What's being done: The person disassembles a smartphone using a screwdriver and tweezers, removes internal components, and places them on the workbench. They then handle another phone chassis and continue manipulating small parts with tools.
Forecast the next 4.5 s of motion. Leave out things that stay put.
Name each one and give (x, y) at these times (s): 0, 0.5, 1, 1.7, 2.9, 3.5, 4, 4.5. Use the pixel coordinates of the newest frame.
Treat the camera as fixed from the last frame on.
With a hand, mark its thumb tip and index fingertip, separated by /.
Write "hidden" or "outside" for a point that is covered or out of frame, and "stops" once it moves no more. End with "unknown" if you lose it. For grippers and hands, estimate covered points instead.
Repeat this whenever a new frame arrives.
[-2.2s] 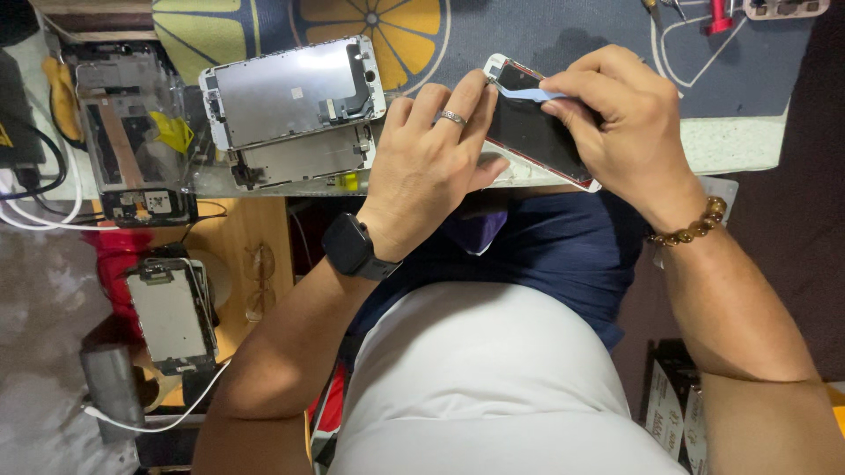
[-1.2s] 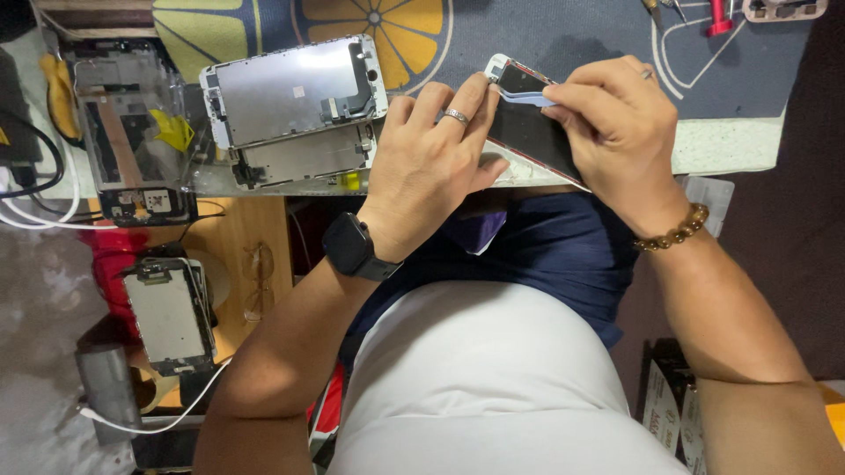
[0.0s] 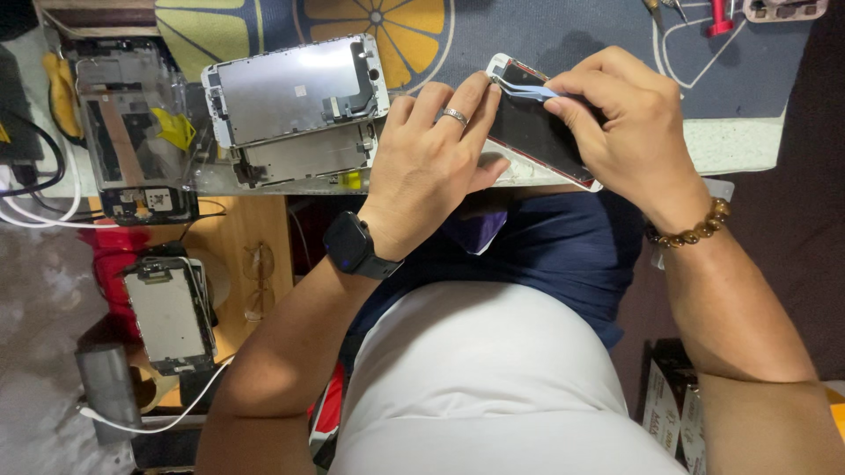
blue curved tweezers: (536, 92) (537, 87) (535, 80) (534, 80) (536, 9) hidden hidden (629, 142)
small home button with flex cable: (492, 78) (492, 78) (492, 78) (487, 85) (476, 11) hidden hidden hidden
left hand: (499, 159)/(492, 85) (499, 160)/(492, 86) (493, 159)/(494, 99) (493, 159)/(497, 102) (497, 158)/(487, 99) (504, 161)/(488, 102) (499, 156)/(488, 99) (494, 169)/(481, 73)
right hand: (555, 102)/(555, 91) (555, 98)/(555, 87) (559, 88)/(557, 77) (556, 87)/(554, 79) (567, 15)/(555, 16) unknown

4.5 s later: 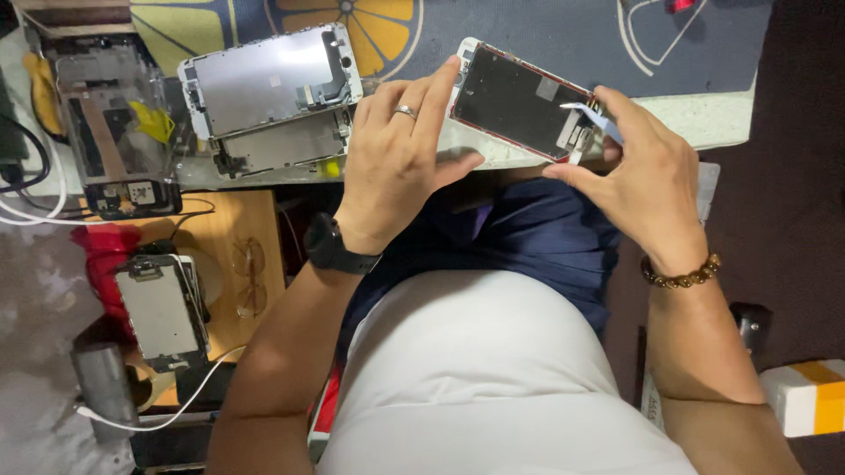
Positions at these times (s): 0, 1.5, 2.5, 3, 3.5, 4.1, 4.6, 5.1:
white-framed phone screen with black back: (520, 103) (486, 88) (481, 74) (473, 90) (491, 94) (486, 100) (490, 100) (492, 109)
silver screwdriver with red cap: hidden hidden hidden hidden (598, 7) (559, 1) (523, 6) (515, 19)
left hand: (472, 154)/(450, 58) (475, 145)/(447, 82) (480, 145)/(438, 84) (444, 179)/(446, 117) (469, 172)/(479, 109) (495, 185)/(483, 113) (483, 190)/(488, 115) (480, 190)/(490, 122)

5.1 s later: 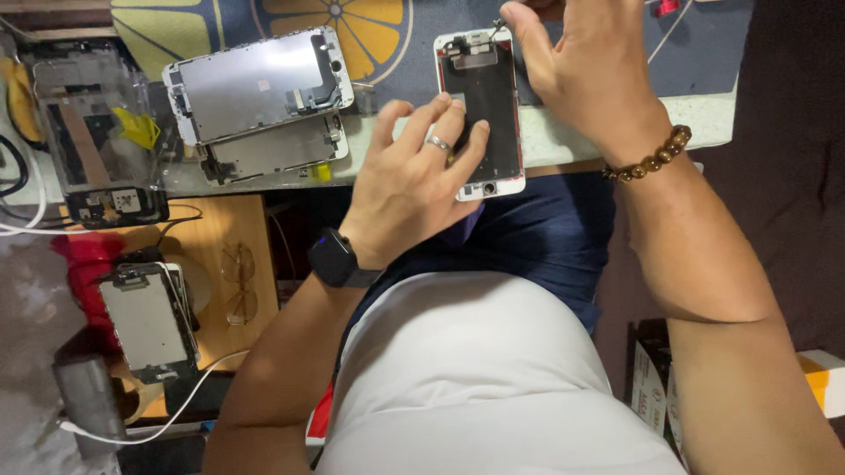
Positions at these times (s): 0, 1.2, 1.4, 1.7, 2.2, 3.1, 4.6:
silver screwdriver with red cap: (502, 24) (503, 19) (501, 28) (507, 15) outside (524, 6) (564, 60)
left hand: (470, 194)/(479, 126) (508, 153)/(483, 91) (490, 113)/(474, 71) (472, 86)/(475, 57) (470, 98)/(476, 69) (467, 96)/(473, 69) (471, 86)/(463, 77)
right hand: (517, 15)/outside (507, 22)/(522, 16) (514, 25)/(537, 20) outside (501, 8)/outside (510, 22)/outside (548, 64)/(587, 29)

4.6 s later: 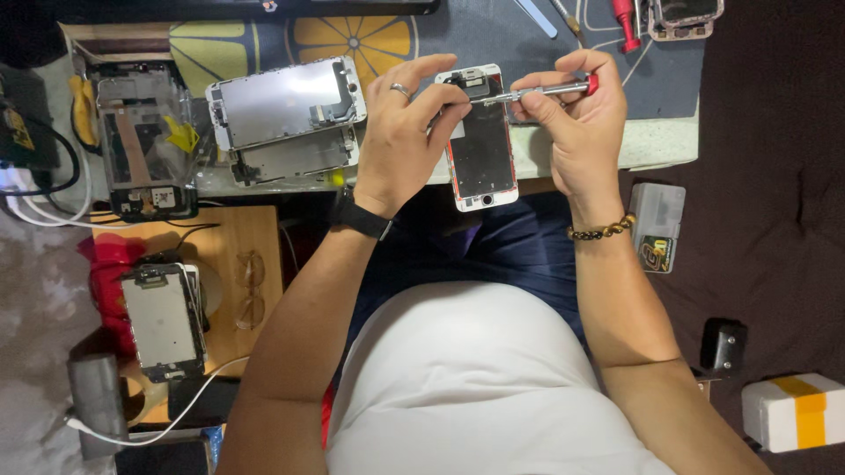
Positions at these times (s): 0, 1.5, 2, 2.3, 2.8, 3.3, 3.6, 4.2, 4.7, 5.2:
silver screwdriver with red cap: (544, 90) (538, 44) (526, 43) (500, 36) (482, 42) (488, 36) (494, 37) (505, 42) (550, 80) (537, 97)
right hand: (530, 92)/(563, 65) (516, 56)/(542, 27) (507, 53)/(521, 30) (479, 54)/(508, 38) (475, 58)/(489, 43) (473, 63)/(494, 43) (479, 53)/(496, 35) (501, 54)/(503, 35) (536, 83)/(574, 56) (522, 102)/(559, 78)

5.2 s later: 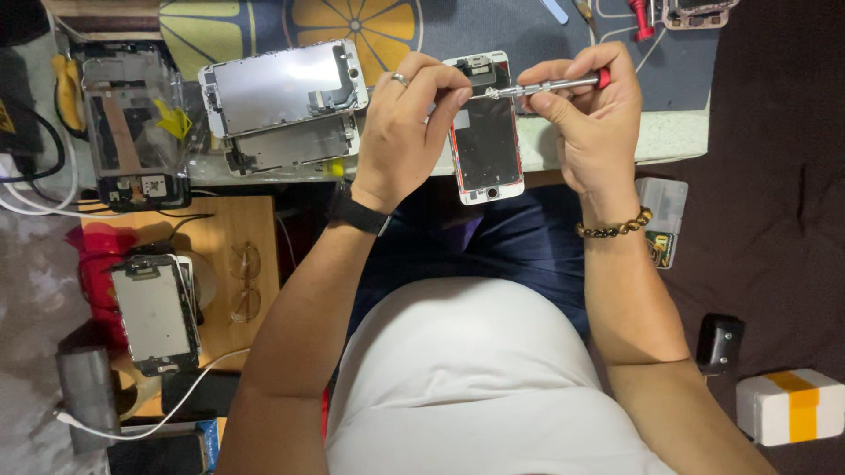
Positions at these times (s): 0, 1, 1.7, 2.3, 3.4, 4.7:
silver screwdriver with red cap: (551, 86) (527, 44) (487, 31) hidden (483, 32) (555, 85)
left hand: (462, 91)/(462, 87) (480, 109)/(471, 84) (479, 111)/(472, 86) (479, 112)/(473, 86) (480, 110)/(471, 85) (472, 105)/(465, 96)
right hand: (535, 91)/(574, 67) (509, 54)/(530, 27) (482, 47)/(491, 36) (478, 38)/(489, 30) (483, 43)/(498, 37) (536, 92)/(578, 69)

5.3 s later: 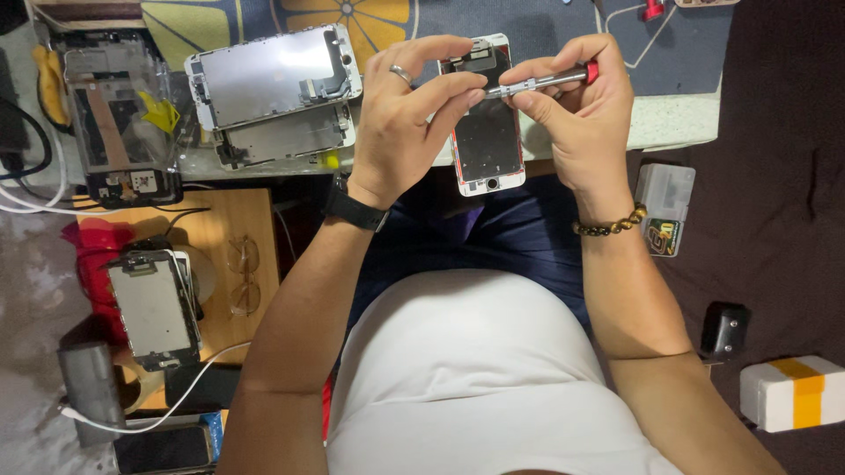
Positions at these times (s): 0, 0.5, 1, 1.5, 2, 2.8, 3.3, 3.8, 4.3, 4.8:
silver screwdriver with red cap: (541, 82) (567, 44) (553, 34) (547, 33) (528, 37) (504, 41) (506, 41) (512, 27) (499, 31) (486, 30)
left hand: (475, 97)/(477, 83) (462, 90)/(458, 71) (466, 96)/(456, 62) (466, 96)/(457, 63) (466, 95)/(445, 77) (467, 95)/(447, 77) (467, 94)/(452, 63) (465, 91)/(454, 34) (460, 82)/(454, 55) (458, 49)/(452, 39)
right hand: (517, 94)/(561, 64) (549, 53)/(588, 37) (538, 39)/(567, 16) (533, 41)/(554, 17) (566, 24)/(554, 17) (492, 51)/(492, 46) (499, 50)/(495, 47) (493, 42)/(492, 42) (490, 39)/(487, 41) (469, 38)/(463, 21)

